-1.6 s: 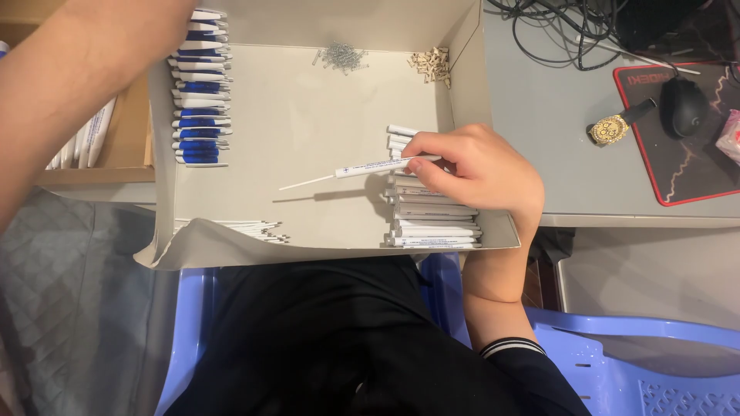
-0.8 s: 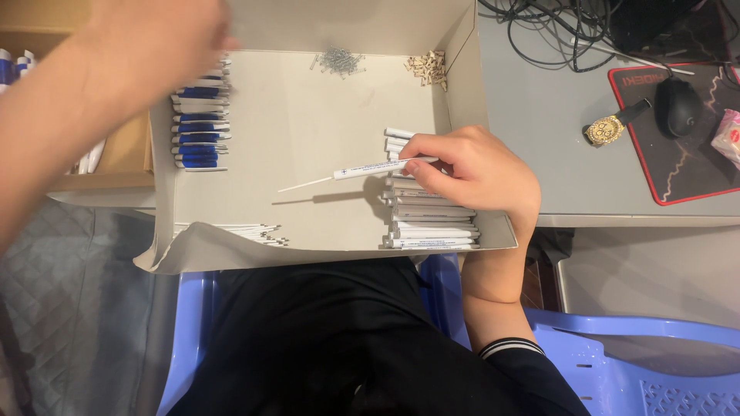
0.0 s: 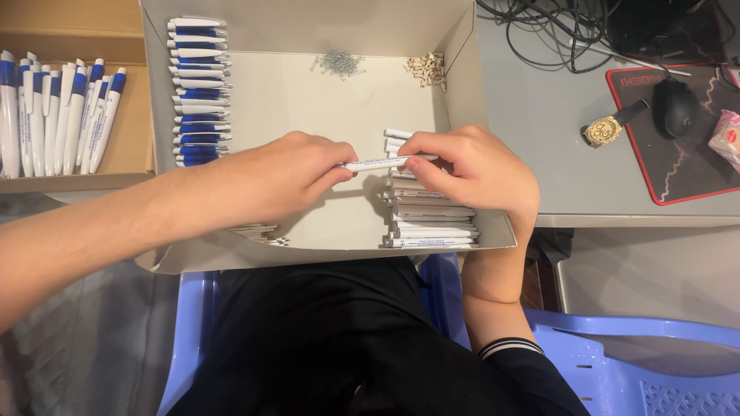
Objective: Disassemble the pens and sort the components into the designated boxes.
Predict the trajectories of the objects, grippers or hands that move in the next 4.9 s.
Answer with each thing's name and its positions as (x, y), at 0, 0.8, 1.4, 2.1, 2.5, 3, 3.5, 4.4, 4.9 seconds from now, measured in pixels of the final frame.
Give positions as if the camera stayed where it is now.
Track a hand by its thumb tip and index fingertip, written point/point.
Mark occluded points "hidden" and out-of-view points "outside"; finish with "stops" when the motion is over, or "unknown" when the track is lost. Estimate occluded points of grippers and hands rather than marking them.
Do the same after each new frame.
white pen barrel: (386, 163) (407, 163) (406, 158) stops
thin white ink refill: hidden (357, 165) (339, 155) (293, 192) (291, 207) hidden hidden hidden hidden
small metal spring: hidden hidden (353, 153) (305, 194) (299, 209) (300, 212) (293, 224) (301, 219) hidden
left hand: (344, 170)/(342, 184) (361, 172)/(327, 195) (331, 164)/(328, 172) (294, 194)/(282, 200) (286, 207)/(274, 214) (291, 211)/(275, 218) (279, 229)/(272, 229) (285, 228)/(280, 228) (287, 90)/(268, 90)
right hand: (416, 158)/(403, 170) (405, 170)/(394, 175) (406, 165)/(390, 168) stops

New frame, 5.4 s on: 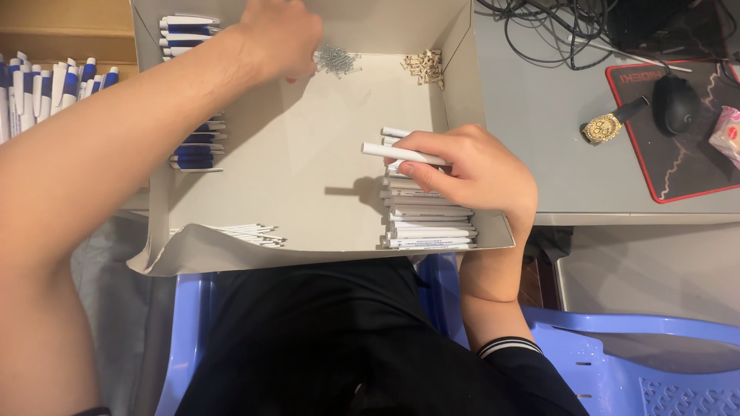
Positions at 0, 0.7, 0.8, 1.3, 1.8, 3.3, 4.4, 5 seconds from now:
white pen barrel with refill: (95, 129) (95, 129) (95, 129) (95, 129) (95, 129) (105, 127) (87, 42) (306, 124)
blue pen top with white clip: (111, 79) hidden hidden hidden hidden (101, 80) hidden (247, 93)
left hand: (294, 71)/(290, 76) (288, 67)/(286, 70) (288, 65)/(280, 65) (296, 69)/(300, 67) (196, 27)/(186, 33) (124, 137)/(90, 157) (117, 48)/(114, 62) (345, 151)/(358, 146)
right hand: (406, 163)/(395, 165) (405, 163)/(397, 167) (406, 163)/(397, 167) (405, 164)/(401, 171) (415, 153)/(387, 147) (416, 235)/(421, 222) (393, 208)/(396, 196) (361, 155)/(361, 154)

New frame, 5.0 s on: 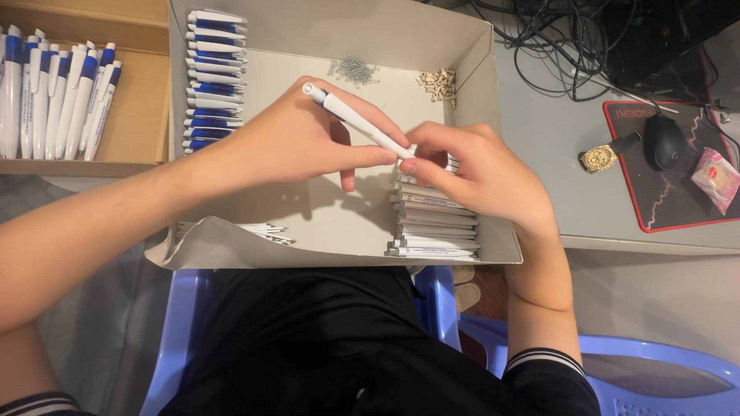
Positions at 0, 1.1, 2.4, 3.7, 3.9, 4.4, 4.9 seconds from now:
white pen barrel with refill: (370, 129) (385, 170) stops
blue pen top with white clip: (319, 95) (331, 172) stops
left hand: (400, 158)/(411, 154) (308, 192)/(315, 176) (327, 182)/(332, 164) (318, 174)/(331, 173) (317, 173)/(331, 173) (318, 175)/(326, 182) (317, 172)/(323, 186)
right hand: (405, 163)/(402, 163) (426, 164)/(435, 185) (432, 162)/(451, 189) (422, 162)/(420, 179) (423, 163)/(417, 176) (421, 174)/(418, 173) (419, 175)/(420, 170)

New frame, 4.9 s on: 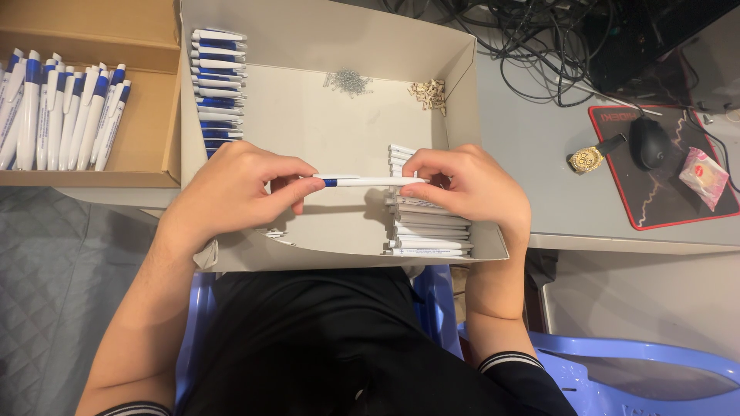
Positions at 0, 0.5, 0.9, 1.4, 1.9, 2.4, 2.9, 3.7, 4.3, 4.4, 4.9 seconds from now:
left hand: (311, 184)/(317, 197) (313, 190)/(308, 194) (314, 195)/(324, 171) (314, 193)/(318, 181) (313, 191)/(319, 187) (313, 189)/(319, 189) (314, 185)/(316, 200) (315, 192)/(324, 187) (318, 199)/(324, 182) (316, 197)/(324, 184) (313, 191)/(322, 186)
right hand: (410, 185)/(410, 180) (412, 182)/(410, 182) (410, 174)/(414, 194) (411, 176)/(411, 193) (412, 179)/(405, 185) (410, 180)/(403, 181) (409, 185)/(405, 180) (411, 175)/(407, 186) (414, 171)/(416, 194) (413, 171)/(416, 193) (413, 174)/(408, 187)

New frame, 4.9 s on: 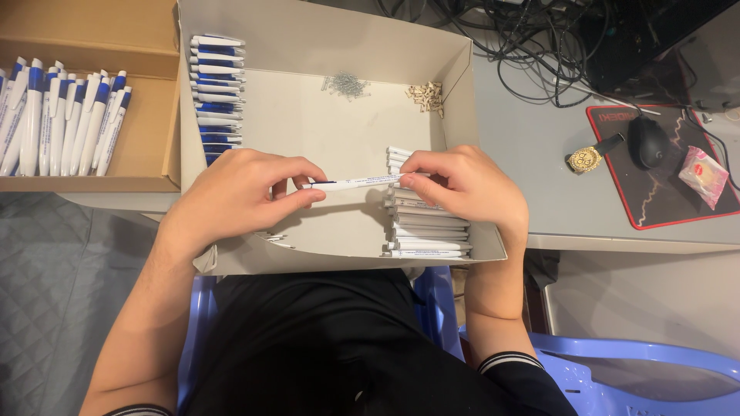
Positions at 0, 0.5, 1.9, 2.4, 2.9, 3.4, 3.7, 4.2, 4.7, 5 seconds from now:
left hand: (312, 194)/(320, 189) (311, 192)/(322, 191) (310, 196)/(320, 178) (313, 192)/(320, 185) (311, 186)/(320, 197) (311, 180)/(315, 196) (314, 181)/(315, 200) (318, 196)/(328, 178) (313, 183)/(324, 186) (311, 179)/(319, 192)
right hand: (411, 176)/(406, 188) (411, 180)/(405, 181) (412, 175)/(412, 193) (411, 177)/(404, 188) (408, 182)/(397, 181) (410, 185)/(400, 176) (409, 184)/(400, 174) (411, 173)/(409, 191) (411, 182)/(402, 182) (409, 185)/(400, 180)

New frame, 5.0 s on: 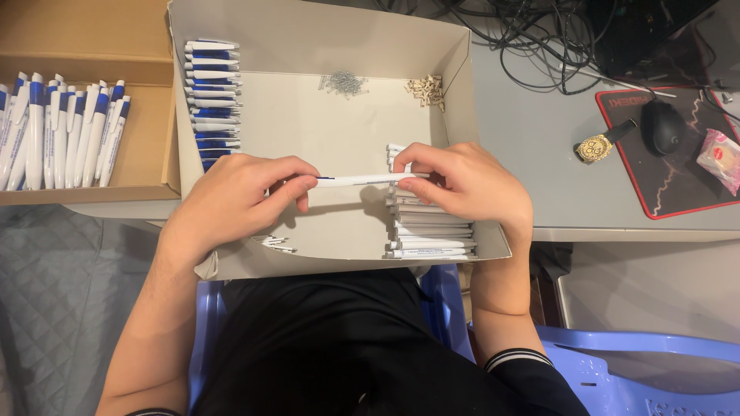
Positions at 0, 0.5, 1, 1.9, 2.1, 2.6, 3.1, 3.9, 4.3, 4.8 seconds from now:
blue pen top with white clip: (323, 180) (323, 184) (322, 188) (320, 185) (321, 185) (319, 176) (303, 154) (343, 68) (426, 52) (424, 68)
left hand: (306, 179)/(315, 192) (303, 179)/(304, 205) (303, 180)/(299, 209) (308, 189)/(323, 186) (308, 188)/(320, 191) (304, 175)/(315, 179) (290, 157)/(313, 150) (335, 74)/(334, 59) (397, 44)/(410, 45) (393, 48)/(398, 56)
right hand: (406, 181)/(397, 177) (405, 183)/(398, 175) (406, 184)/(398, 175) (407, 177)/(398, 180) (406, 177)/(397, 177) (409, 175)/(397, 170) (416, 169)/(398, 171) (408, 180)/(404, 183) stops

